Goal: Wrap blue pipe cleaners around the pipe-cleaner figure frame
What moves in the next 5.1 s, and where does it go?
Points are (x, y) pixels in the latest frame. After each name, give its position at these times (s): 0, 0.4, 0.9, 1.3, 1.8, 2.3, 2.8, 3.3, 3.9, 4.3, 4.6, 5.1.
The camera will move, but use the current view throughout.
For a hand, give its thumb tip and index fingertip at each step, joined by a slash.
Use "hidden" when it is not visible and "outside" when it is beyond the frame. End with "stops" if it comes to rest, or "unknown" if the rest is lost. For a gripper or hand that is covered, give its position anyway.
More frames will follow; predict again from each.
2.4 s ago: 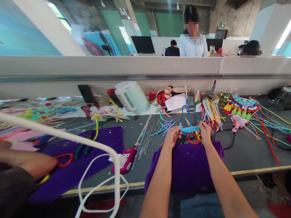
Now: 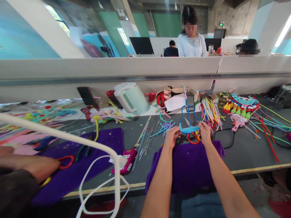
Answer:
blue pipe-cleaner figure frame: (189, 121) (189, 121) (188, 121) (188, 121) (188, 120) (193, 124) (193, 126) (190, 138) (189, 139) (191, 134) (188, 130) (189, 131)
left hand: (180, 128)/(180, 129) (180, 129)/(180, 129) (184, 129)/(184, 125) (184, 129)/(183, 124) (185, 129)/(184, 125) (188, 131)/(184, 121) (187, 130)/(186, 123) (184, 129)/(186, 127) (184, 131)/(188, 126) (182, 128)/(186, 125) (177, 125)/(179, 121) (183, 128)/(183, 125)
right hand: (200, 123)/(198, 122) (199, 123)/(198, 122) (200, 122)/(197, 122) (196, 125)/(196, 122) (193, 128)/(194, 127) (199, 124)/(200, 121) (202, 122)/(201, 121) (201, 122)/(198, 123) (199, 123)/(197, 125) (204, 120)/(200, 122) (196, 125)/(196, 123) (196, 126)/(197, 125)

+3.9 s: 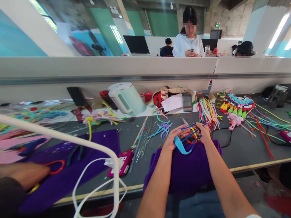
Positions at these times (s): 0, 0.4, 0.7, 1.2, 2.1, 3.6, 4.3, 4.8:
blue pipe-cleaner figure frame: (187, 139) (189, 134) (186, 131) (187, 132) (188, 133) (183, 124) (187, 125) (184, 122)
left hand: (182, 131)/(186, 126) (180, 128)/(183, 125) (174, 126)/(177, 122) (181, 128)/(180, 125) (182, 129)/(182, 128) (184, 132)/(183, 125) (185, 134)/(186, 127) (184, 134)/(184, 123)
right hand: (197, 123)/(195, 125) (202, 120)/(198, 122) (194, 125)/(194, 123) (193, 126)/(194, 125) (193, 127)/(193, 127) (194, 125)/(192, 126) (210, 120)/(208, 125) (261, 157)/(261, 157)

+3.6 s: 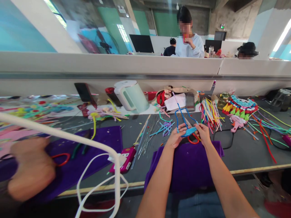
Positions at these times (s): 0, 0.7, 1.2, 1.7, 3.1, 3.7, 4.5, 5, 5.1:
blue pipe-cleaner figure frame: (186, 124) (189, 125) (186, 122) (184, 119) (182, 118) stops
left hand: (186, 132)/(186, 124) (187, 134)/(188, 127) (186, 134)/(186, 122) (186, 133)/(185, 121) (184, 129)/(183, 121) (183, 129)/(183, 121) (181, 129)/(181, 121) stops
right hand: (196, 125)/(194, 126) (212, 121)/(210, 125) (263, 161)/(263, 160) unknown

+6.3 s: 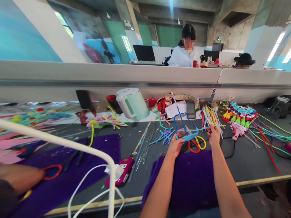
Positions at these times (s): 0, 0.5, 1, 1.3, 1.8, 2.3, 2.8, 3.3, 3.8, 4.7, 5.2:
blue pipe-cleaner figure frame: (186, 128) (186, 129) (188, 129) (188, 129) (188, 130) (186, 129) (189, 130) (189, 132) (190, 133) stops
light blue pipe cleaner: (199, 130) (195, 129) (188, 134) (188, 135) (189, 136) (190, 135) (194, 134) (195, 134) (195, 134) (184, 134) (181, 135)
left hand: (185, 140)/(183, 130) (186, 138)/(183, 133) (187, 138)/(185, 130) (187, 137)/(185, 131) (189, 140)/(184, 130) (187, 138)/(183, 131) (185, 136)/(182, 132) (184, 135)/(185, 136) (184, 135)/(186, 135) (190, 137)/(189, 138) (188, 138)/(189, 139)
right hand: (212, 124)/(212, 128) (202, 127)/(201, 128) (197, 130)/(197, 130) (197, 129)/(196, 131) (197, 130)/(196, 131) (195, 132)/(195, 131) (196, 134)/(196, 135) (196, 134)/(196, 135) (195, 136)/(194, 136) (191, 138)/(189, 138) (189, 135)/(187, 133)

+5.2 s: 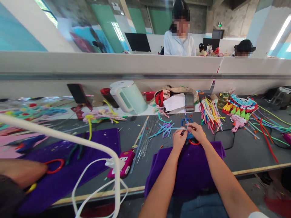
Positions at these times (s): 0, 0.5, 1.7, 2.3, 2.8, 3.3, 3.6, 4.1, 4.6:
blue pipe-cleaner figure frame: (187, 128) (188, 127) (184, 123) (186, 115) (185, 117) (182, 117) (181, 116) (184, 116) (181, 119)
light blue pipe cleaner: (180, 128) (182, 130) (168, 132) (179, 127) (177, 130) (175, 133) (171, 133) (173, 130) (170, 132)
left hand: (187, 131)/(188, 132) (180, 130)/(182, 130) unknown
right hand: (188, 128)/(186, 126) (196, 122)/(196, 124) (195, 123)/(196, 125) (202, 120)/(203, 121) (199, 119)/(200, 120) (192, 124)/(192, 121) (188, 125)/(188, 125) (192, 122)/(193, 123) (193, 121)/(192, 121)

